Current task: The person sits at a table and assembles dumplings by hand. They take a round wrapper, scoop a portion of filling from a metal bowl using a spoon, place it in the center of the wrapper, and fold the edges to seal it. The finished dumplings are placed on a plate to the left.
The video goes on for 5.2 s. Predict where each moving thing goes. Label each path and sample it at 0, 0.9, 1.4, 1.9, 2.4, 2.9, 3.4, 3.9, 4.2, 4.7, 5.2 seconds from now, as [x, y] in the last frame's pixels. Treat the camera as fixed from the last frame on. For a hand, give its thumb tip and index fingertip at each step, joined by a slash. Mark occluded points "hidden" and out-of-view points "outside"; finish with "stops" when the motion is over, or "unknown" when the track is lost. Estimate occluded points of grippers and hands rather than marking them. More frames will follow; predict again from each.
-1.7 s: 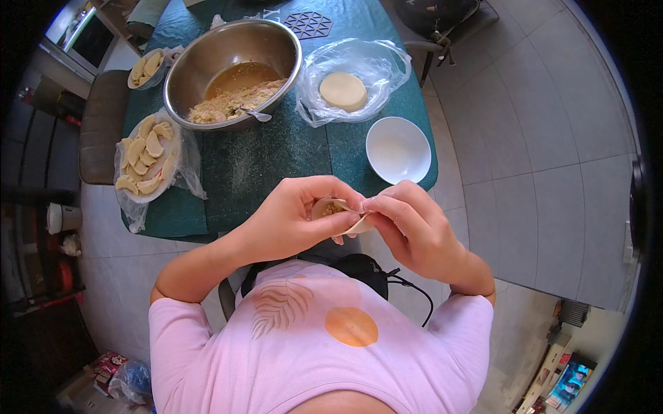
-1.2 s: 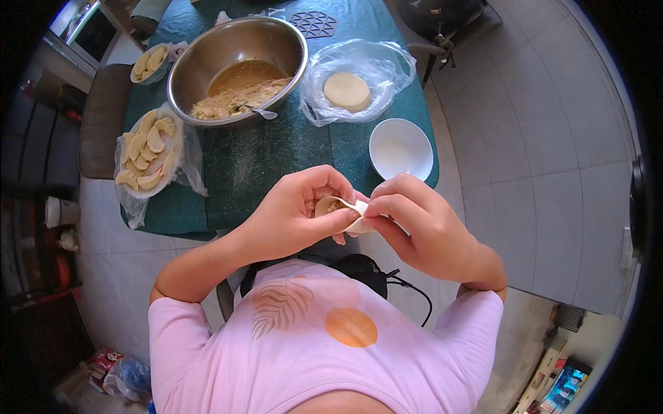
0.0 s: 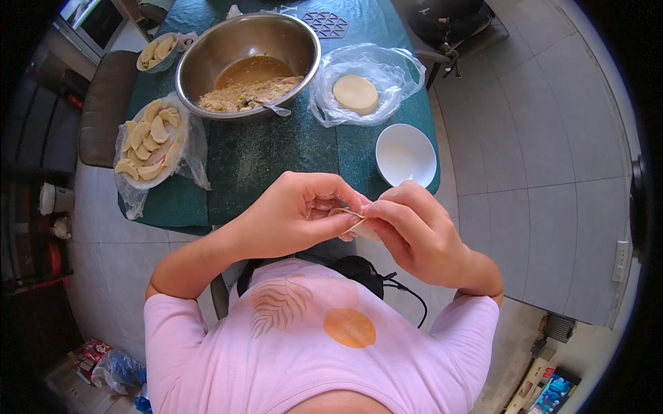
pleated dumpling: [357, 221] [363, 223] [353, 214] [330, 190] [296, 189] [228, 173] [211, 178] [203, 180] [190, 171] [184, 171] [188, 184]
left hand: [352, 220]/[357, 213] [353, 211]/[358, 206] [347, 208]/[352, 194] [329, 198]/[316, 165] [296, 197]/[287, 167] [239, 182]/[219, 160] [222, 186]/[207, 164] [215, 187]/[203, 166] [186, 173]/[179, 159] [189, 182]/[174, 172] [171, 204]/[169, 184]
right hand: [373, 227]/[373, 209] [370, 221]/[369, 201] [362, 213]/[363, 199] [345, 185]/[346, 171] [308, 180]/[305, 164] [243, 173]/[240, 150] [230, 179]/[229, 164] [214, 186]/[220, 160] [219, 189]/[214, 151] [204, 186]/[200, 155] [183, 184]/[187, 170]

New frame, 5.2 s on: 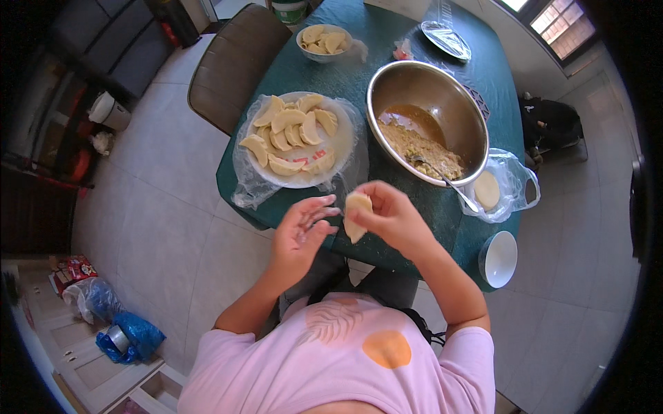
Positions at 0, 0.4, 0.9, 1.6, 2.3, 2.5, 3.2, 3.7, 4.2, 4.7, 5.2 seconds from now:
pleated dumpling: [356, 215] [318, 124] [290, 142] [283, 129] [293, 157] [297, 156] [298, 150] stops
left hand: [324, 224]/[325, 200] [283, 228]/[285, 215] [263, 174]/[261, 152] [269, 142]/[276, 124] [280, 163]/[291, 149] [285, 162]/[293, 151] [278, 153]/[285, 147] [273, 161]/[286, 150] [405, 261]/[416, 257] [481, 206]/[485, 207] [489, 183]/[484, 182]
right hand: [350, 212]/[350, 196] [312, 115]/[322, 109] [296, 133]/[297, 135] [296, 126]/[289, 123] [304, 150]/[304, 158] [311, 152]/[312, 150] [492, 237]/[491, 237] [478, 202]/[479, 195] [488, 181]/[486, 174] [487, 175]/[487, 172] [488, 185]/[486, 181]

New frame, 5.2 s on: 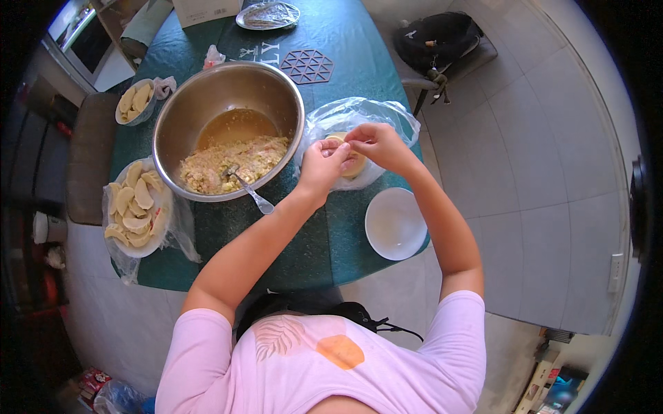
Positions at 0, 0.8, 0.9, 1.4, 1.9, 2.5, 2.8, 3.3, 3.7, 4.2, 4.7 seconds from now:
round dumpling wrapper: [342, 151] [344, 149] [344, 149] [337, 163] [342, 162] [328, 204] [345, 180] [359, 206] [286, 250] [215, 241] [206, 239]
metal spoon: [251, 191] [251, 191] [251, 191] [251, 191] [251, 191] [251, 191] [251, 191] [251, 191] [235, 181] [258, 130] [223, 172]
left hand: [347, 143]/[344, 144] [352, 151]/[339, 139] [350, 151]/[338, 138] [337, 163]/[328, 146] [345, 155]/[338, 153] [329, 196]/[328, 195] [337, 178]/[341, 173] [349, 209]/[337, 188] [295, 256]/[294, 228] [226, 236]/[246, 228] [221, 232]/[242, 225]
right hand: [349, 145]/[347, 141] [352, 148]/[347, 141] [350, 148]/[346, 140] [362, 145]/[360, 136] [354, 144]/[361, 141] [356, 136]/[362, 130] [353, 206]/[339, 170] [361, 199]/[352, 192] [276, 212]/[246, 199] [274, 147]/[274, 139] [243, 216]/[234, 197]

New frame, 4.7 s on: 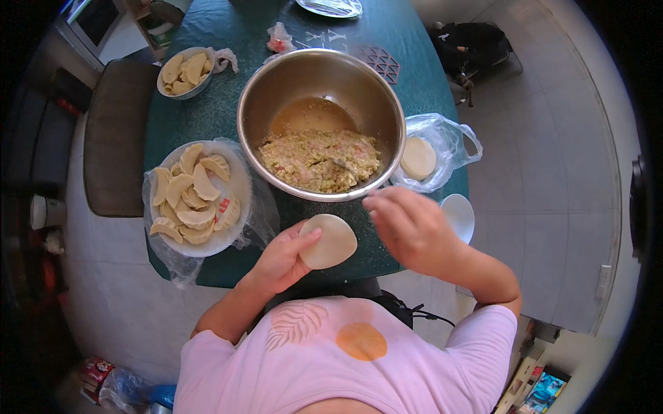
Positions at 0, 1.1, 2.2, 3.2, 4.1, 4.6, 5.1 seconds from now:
round dumpling wrapper: [327, 241] [324, 249] [328, 162] [308, 163] [322, 165] [320, 169] [265, 152]
metal spoon: [357, 176] [363, 184] [386, 131] [378, 175] [381, 175] [386, 169] [354, 178]
left hand: [315, 228]/[331, 220] [316, 240]/[317, 229] [301, 140]/[325, 128] [289, 143]/[310, 136] [293, 146]/[322, 135] [289, 148]/[318, 136] [227, 139]/[256, 124]
right hand: [374, 220]/[375, 203] [407, 196]/[395, 191] [463, 131]/[437, 126] [432, 226]/[425, 212] [449, 204]/[436, 197] [465, 193]/[451, 189] [397, 197]/[390, 189]

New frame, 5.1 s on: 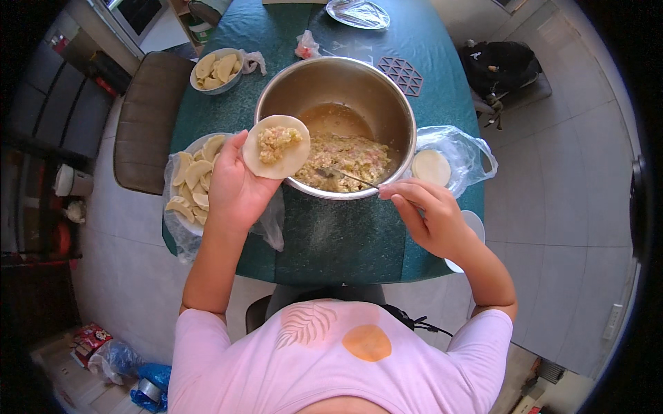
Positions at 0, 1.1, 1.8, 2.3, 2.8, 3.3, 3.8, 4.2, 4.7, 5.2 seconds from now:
round dumpling wrapper: [277, 147] hidden [267, 148] [264, 147] [261, 146] [302, 146] [287, 150] [276, 148] [272, 150] [267, 151]
metal spoon: [354, 178] [331, 179] [333, 178] [333, 179] [350, 152] [403, 115] [398, 152] [349, 170] [374, 141] [349, 172]
right hand: [395, 201]/[389, 192] [372, 202]/[367, 194] [368, 197]/[365, 188] [370, 195]/[366, 189] [396, 135]/[383, 142] [469, 117]/[448, 117] [443, 149]/[425, 150] [385, 159]/[373, 166] [421, 137]/[405, 140] [386, 188]/[377, 182]

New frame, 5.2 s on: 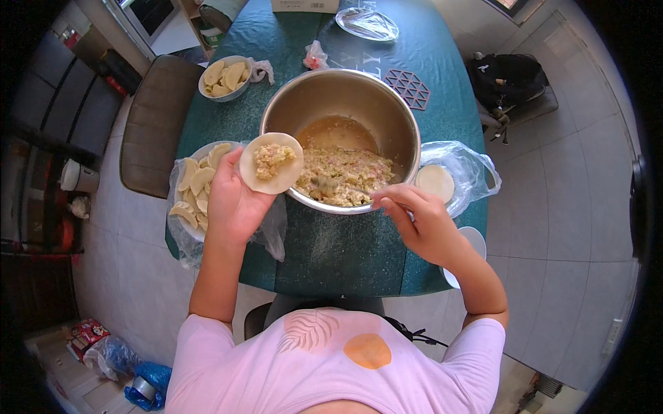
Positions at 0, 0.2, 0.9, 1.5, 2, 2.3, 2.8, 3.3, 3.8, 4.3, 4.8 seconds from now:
round dumpling wrapper: [271, 162] [273, 162] [312, 167] [316, 165] [300, 165] [328, 180] [396, 219] [347, 197] [429, 260] [449, 279] [451, 278]
metal spoon: [350, 188] [346, 189] [363, 154] [368, 169] [350, 196] [396, 220] stops
left hand: [237, 148]/[265, 138] [239, 148]/[267, 137] [280, 139]/[316, 135] [286, 141]/[320, 136] [281, 156]/[302, 143] [301, 163]/[331, 153] [376, 193]/[406, 185] [314, 173]/[346, 165] [410, 274]/[435, 237] [430, 299]/[456, 262] [435, 294]/[460, 261]
right hand: [387, 204]/[379, 198] [387, 186]/[377, 189] [427, 187]/[412, 174] [425, 217]/[418, 202] [390, 224]/[377, 210] [441, 214]/[436, 196] [437, 226]/[433, 215] [374, 158]/[368, 152] [464, 258]/[455, 249] [486, 272]/[482, 262] [484, 275]/[480, 265]

